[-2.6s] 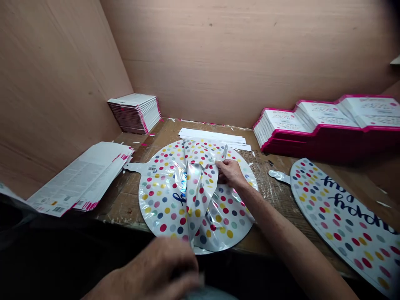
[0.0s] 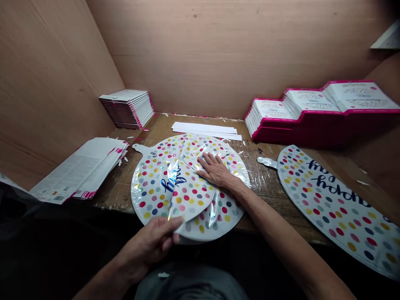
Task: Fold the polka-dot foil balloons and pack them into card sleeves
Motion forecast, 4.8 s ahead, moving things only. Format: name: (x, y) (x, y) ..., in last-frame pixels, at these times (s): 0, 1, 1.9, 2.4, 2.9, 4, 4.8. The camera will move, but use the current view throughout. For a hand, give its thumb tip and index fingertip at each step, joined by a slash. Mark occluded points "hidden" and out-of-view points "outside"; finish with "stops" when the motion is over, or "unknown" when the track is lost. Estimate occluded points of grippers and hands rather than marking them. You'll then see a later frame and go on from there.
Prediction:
polka-dot foil balloon: (191, 183) (208, 158) (205, 157) (202, 166) (184, 196) (183, 162) (166, 172)
left hand: (188, 213)/(175, 241) (177, 156)/(181, 169) (194, 162)/(188, 152) (192, 161)/(188, 166) (167, 181)/(161, 181) (164, 175)/(156, 166) (161, 181)/(158, 175)
right hand: (197, 171)/(198, 158) (218, 145)/(226, 155) (219, 171)/(212, 164) (223, 183)/(219, 176) (203, 196)/(199, 171) (174, 175)/(171, 164) (175, 166)/(179, 171)

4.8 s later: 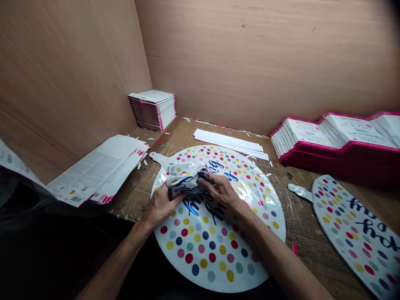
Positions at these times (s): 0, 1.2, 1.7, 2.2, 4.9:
polka-dot foil balloon: (189, 185) (191, 196) (198, 204) (219, 215) (208, 228)
left hand: (182, 195)/(178, 186) (180, 179)/(170, 170) (190, 186)/(179, 172) (144, 171)/(138, 165) unknown
right hand: (200, 180)/(203, 185) (191, 186)/(191, 183) (200, 193)/(199, 191) (211, 198)/(213, 201) (214, 222)/(200, 208)

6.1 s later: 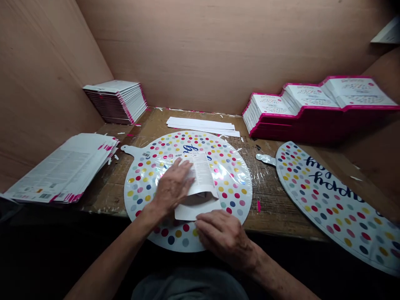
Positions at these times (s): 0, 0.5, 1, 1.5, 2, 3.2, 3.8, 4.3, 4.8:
polka-dot foil balloon: (188, 187) (188, 187) (188, 187) (188, 187) (188, 187) (188, 187) (188, 187) (188, 187) (182, 177)
white printed card sleeve: (198, 185) (203, 190) (212, 194) (211, 183) (207, 180) (163, 152) (139, 127) (108, 85) (108, 85)
left hand: (189, 178)/(189, 172) (203, 190)/(205, 178) (211, 194)/(214, 182) (206, 214)/(205, 214) (200, 197)/(192, 187) (160, 169)/(159, 165) (119, 132)/(121, 137) (92, 93)/(92, 98) (132, 183)/(128, 197)
right hand: (202, 226)/(196, 225) (205, 206)/(206, 207) (227, 245)/(231, 231) (225, 211)/(223, 213) (211, 221)/(211, 200) (163, 172)/(165, 172) (142, 161)/(144, 165) (139, 214)/(139, 212) (124, 165)/(133, 167)

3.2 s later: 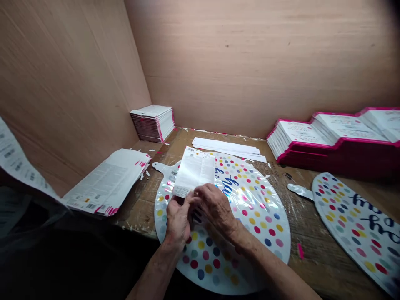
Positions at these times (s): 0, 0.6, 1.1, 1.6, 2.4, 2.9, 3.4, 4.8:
polka-dot foil balloon: (228, 212) (228, 212) (228, 212) (218, 204) (223, 207) (206, 195) (225, 203) (241, 194)
white printed card sleeve: (195, 173) (175, 147) (152, 110) stops
left hand: (197, 192)/(192, 186) (162, 152)/(160, 156) (142, 118)/(142, 121) (164, 200)/(159, 215) (175, 170)/(179, 172) (187, 180)/(183, 184) (214, 240)/(197, 245) (231, 205)/(216, 198)
right hand: (197, 194)/(197, 194) (177, 181)/(179, 185) (169, 235)/(168, 233) (157, 181)/(163, 183) (180, 173)/(180, 175) (233, 184)/(238, 193) (231, 195)/(232, 186) (276, 247)/(260, 232)

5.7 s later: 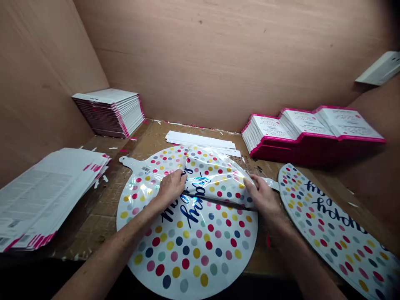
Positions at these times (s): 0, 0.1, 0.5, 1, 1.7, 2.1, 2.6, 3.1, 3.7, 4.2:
polka-dot foil balloon: (216, 179) (214, 178) (217, 178) (217, 177) (211, 193) (180, 228) (165, 200) (177, 229) (185, 198) (185, 193)
left hand: (185, 174)/(184, 180) (186, 174)/(184, 175) (206, 170)/(201, 160) (215, 170)/(206, 159) (207, 213)/(210, 194) (149, 234)/(159, 224) (142, 213)/(143, 225) (146, 227)/(170, 218) (173, 199)/(168, 207) (178, 195)/(172, 201)
right hand: (244, 177)/(245, 174) (247, 187)/(248, 182) (248, 186)/(248, 181) (232, 198)/(223, 190) (215, 217)/(215, 212) (202, 235)/(190, 219) (171, 203)/(174, 190) (192, 250)/(177, 245) (203, 185)/(206, 191) (187, 185)/(191, 178)

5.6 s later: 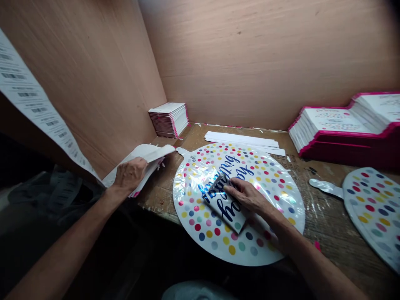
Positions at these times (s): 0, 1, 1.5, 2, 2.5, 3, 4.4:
polka-dot foil balloon: (225, 203) (215, 200) (212, 196) (213, 191) (212, 205) hidden hidden
white printed card sleeve: (147, 161) (187, 166) (194, 164) (193, 165) (208, 167) (213, 181) (252, 216)
left hand: (148, 166)/(149, 170) (191, 187)/(192, 189) (189, 185)/(191, 189) (201, 179)/(196, 177) (191, 172)/(222, 176) (197, 179)/(224, 186) (245, 212)/(242, 206)
right hand: (225, 187)/(232, 193) (210, 185)/(211, 170) (211, 175)/(216, 177) (209, 201)/(219, 173) (220, 216)/(208, 202) (216, 217)/(210, 202) (256, 235)/(257, 234)

